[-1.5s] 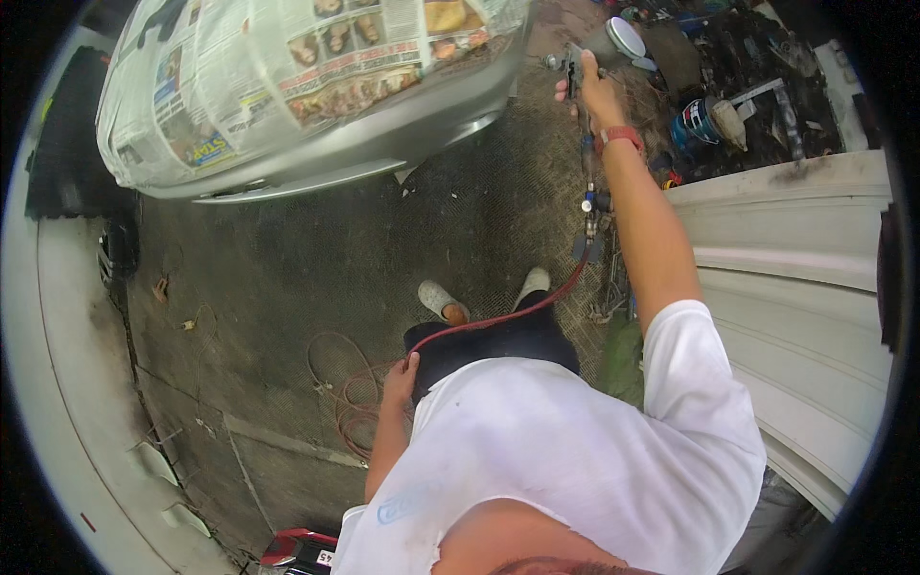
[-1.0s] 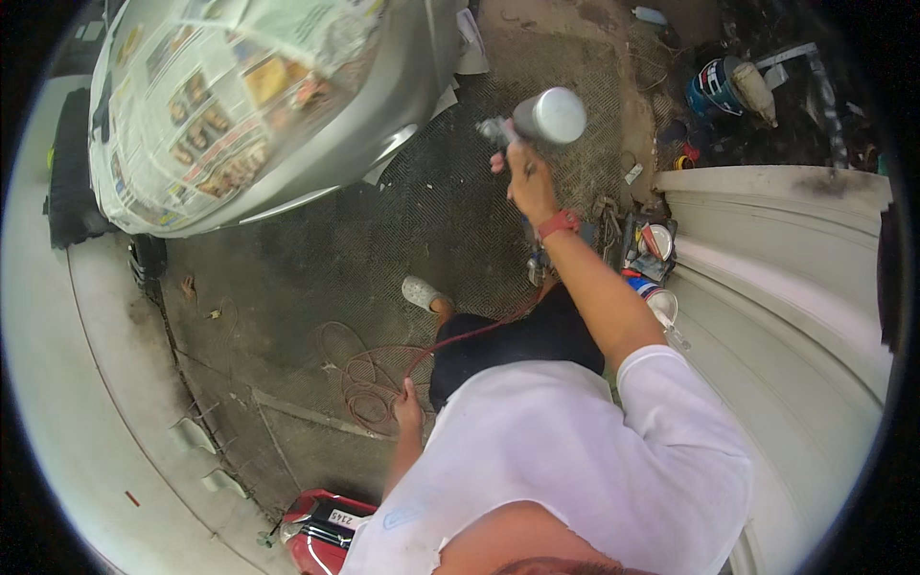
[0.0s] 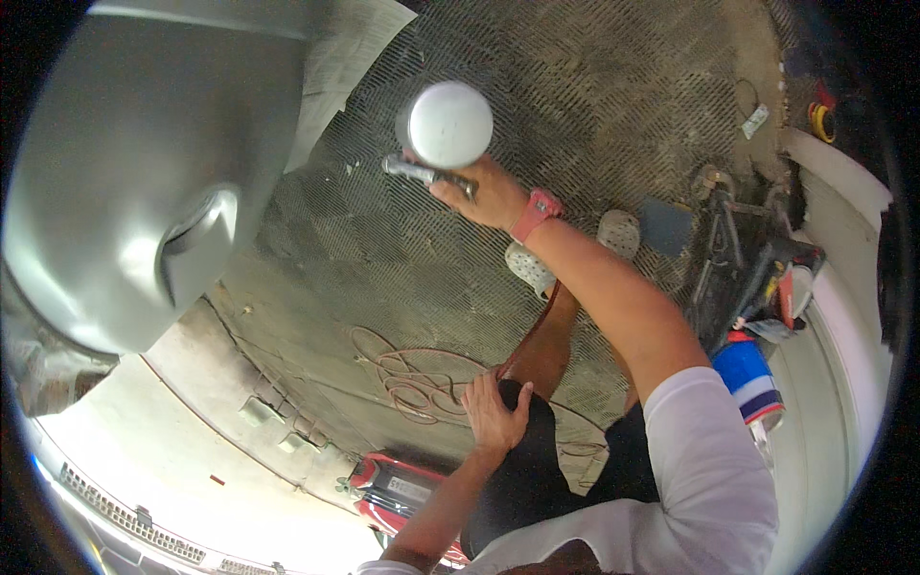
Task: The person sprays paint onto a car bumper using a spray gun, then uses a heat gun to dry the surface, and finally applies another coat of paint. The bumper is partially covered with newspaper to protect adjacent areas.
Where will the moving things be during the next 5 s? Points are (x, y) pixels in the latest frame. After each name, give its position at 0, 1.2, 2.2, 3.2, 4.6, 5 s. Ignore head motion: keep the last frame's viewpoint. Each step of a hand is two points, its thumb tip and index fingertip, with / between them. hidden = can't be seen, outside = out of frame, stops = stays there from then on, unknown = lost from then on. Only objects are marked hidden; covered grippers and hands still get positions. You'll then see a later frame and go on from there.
spray gun with metal cup: (437, 151) (331, 248) (400, 138) outside hidden (31, 325)
red air hose: (503, 369) (498, 352) (538, 366) (571, 386) (551, 431) (547, 455)
left hand: (529, 384)/(498, 368) (525, 377)/(490, 339) (548, 383)/(525, 356) (570, 394)/(554, 383) (543, 445)/(533, 439) (540, 465)/(530, 456)
right hand: (429, 190)/(418, 162) (351, 274)/(344, 250) (381, 208)/(391, 165) outside unknown

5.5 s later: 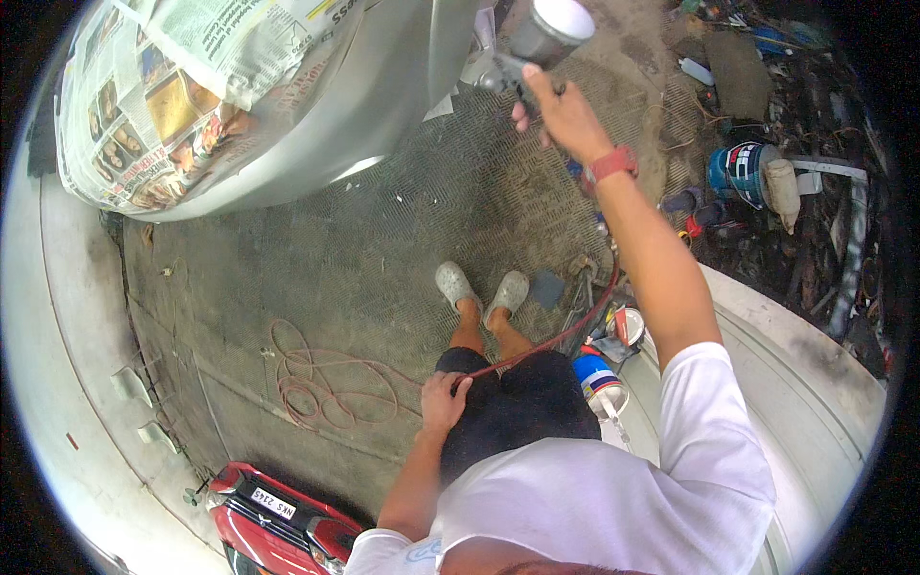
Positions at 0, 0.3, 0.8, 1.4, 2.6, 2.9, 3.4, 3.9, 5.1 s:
spray gun with metal cup: (526, 60) (575, 3) (505, 104) outside (455, 2) (481, 34) (477, 146) (558, 38) (552, 49)
red air hose: (474, 374) (476, 348) (489, 339) (526, 317) (529, 348) (523, 360) (474, 396) (504, 375) (526, 351)
left hand: (469, 381)/(461, 378) (469, 354)/(461, 353) (479, 344)/(469, 343) (521, 326)/(508, 329) (525, 355)/(513, 356) (518, 371)/(506, 372) (468, 408)/(456, 412) (497, 387)/(486, 392) (524, 363)/(511, 369)
right hand: (526, 69)/(514, 94) outside/(558, 22) (521, 114)/(498, 127) outside (471, 22)/(452, 55) (497, 48)/(480, 79) (487, 172)/(471, 197) (562, 44)/(540, 71) (546, 53)/(536, 70)

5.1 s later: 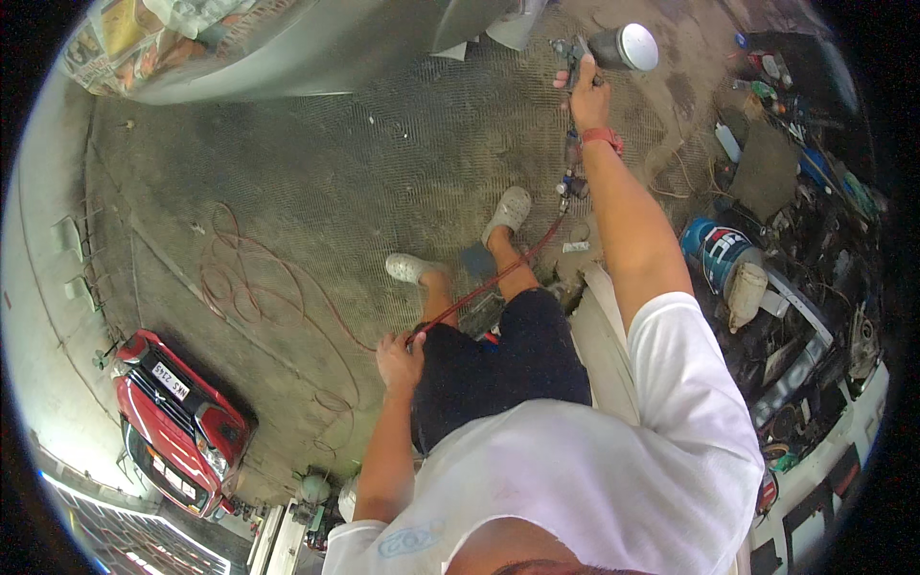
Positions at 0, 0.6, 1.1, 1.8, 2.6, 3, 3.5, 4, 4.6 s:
spray gun with metal cup: (592, 53) (446, 137) (642, 11) (562, 8) (539, 87) (337, 159) (323, 174) (220, 145) (338, 191)
red air hose: (428, 325) (405, 344) (480, 291) (548, 273) (414, 331) (344, 372) (322, 371) (300, 365) (278, 348)
left hand: (422, 336)/(409, 335) (394, 351)/(384, 352) (479, 298)/(461, 301) (545, 277)/(528, 281) (403, 344)/(392, 352) (336, 388)/(334, 394) (316, 389)/(316, 392) (294, 380)/(296, 382) (269, 357)/(271, 357)
right hand: (582, 54)/(563, 64) (440, 160)/(431, 144) (657, 18)/(622, 18) (563, 5)/(547, 25) (527, 99)/(516, 107) (335, 183)/(334, 182) (300, 202)/(315, 186) (209, 176)/(230, 169) (302, 206)/(334, 170)

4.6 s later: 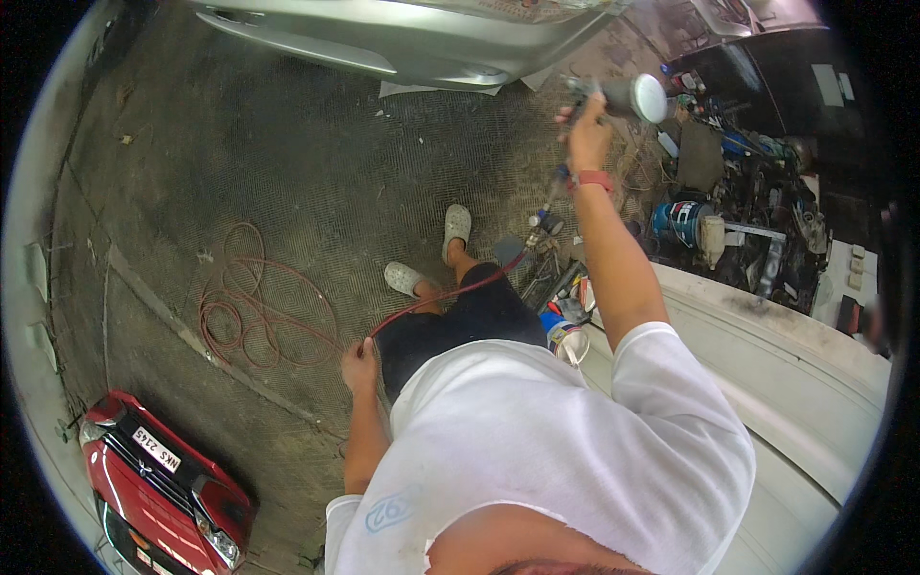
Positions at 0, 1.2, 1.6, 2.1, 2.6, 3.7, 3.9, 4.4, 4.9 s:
spray gun with metal cup: (604, 95) (622, 108) (432, 104) (525, 142) (480, 118) (538, 124) (478, 116) (488, 129) (457, 130)
red air hose: (377, 329) (389, 310) (346, 350) (345, 282) (328, 186) (383, 176) (370, 172) (371, 180) (366, 179)
left hand: (368, 339)/(362, 346) (380, 326)/(373, 334) (341, 361)/(336, 373) (338, 292)/(331, 298) (317, 190)/(308, 194) (374, 173)/(367, 169) (362, 168)/(354, 164) (364, 176)/(358, 173) (359, 172)/(349, 171)
right hand: (595, 94)/(575, 95) (612, 101)/(593, 105) (426, 118)/(414, 122) (510, 142)/(501, 134) (465, 122)/(461, 108) (523, 120)/(522, 120) (467, 120)/(464, 116) (480, 135)/(475, 128) (447, 140)/(441, 133)

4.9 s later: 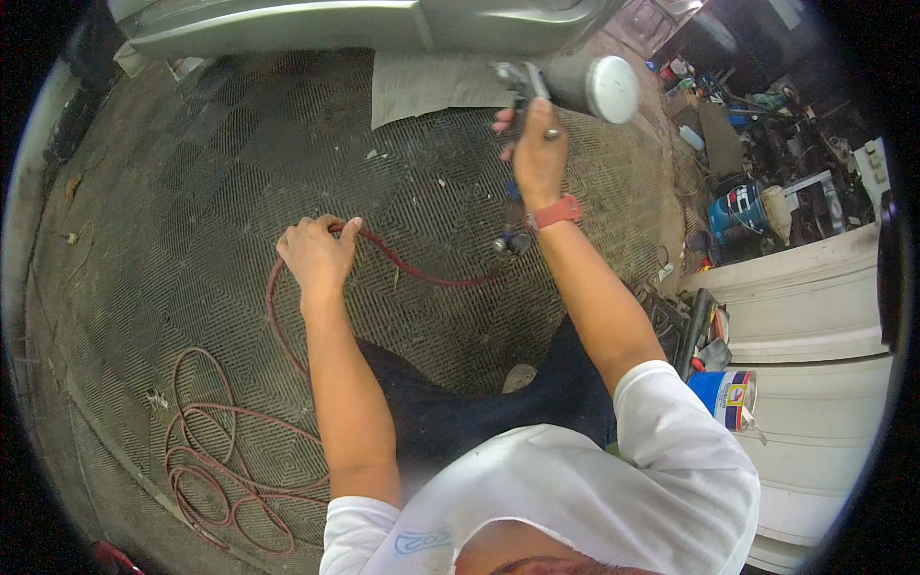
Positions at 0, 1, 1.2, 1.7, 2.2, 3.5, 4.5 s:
spray gun with metal cup: (546, 83) (542, 116) (485, 110) (597, 108) (467, 110) (326, 232) (229, 440)
red air hose: (371, 236) (369, 250) (371, 265) (370, 237) (326, 243) (277, 411) (259, 492)
left hand: (355, 222)/(334, 226) (357, 238)/(321, 232) (362, 243)/(325, 235) (397, 271)/(351, 241) (356, 250)/(298, 235) (342, 293)/(322, 276) (253, 430)/(256, 433)
right hand: (537, 100)/(510, 104) (535, 127)/(508, 124) (485, 125)/(457, 130) (600, 105)/(573, 100) (454, 120)/(433, 126) (298, 254)/(316, 231) (436, 313)/(444, 297)

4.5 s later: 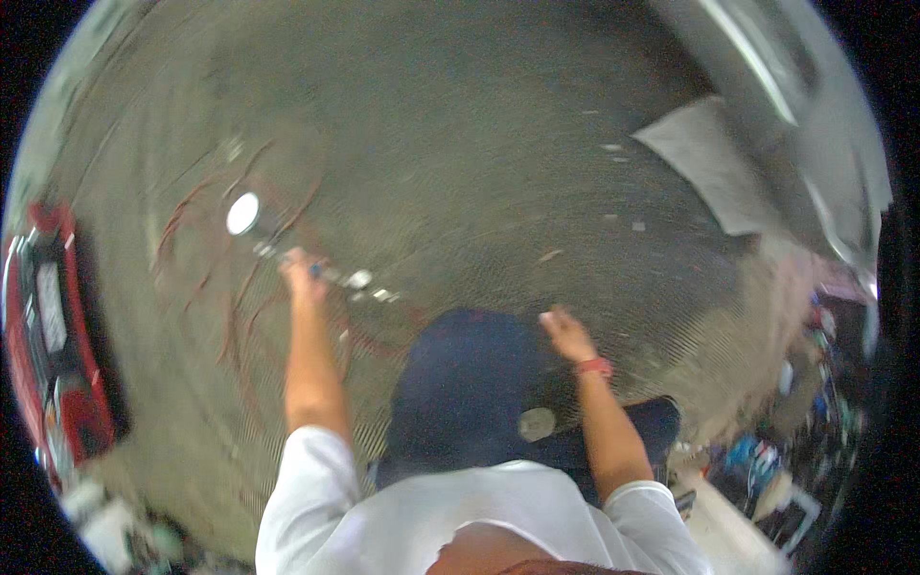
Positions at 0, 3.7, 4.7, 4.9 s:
right hand: (542, 316)/(552, 306) outside outside outside

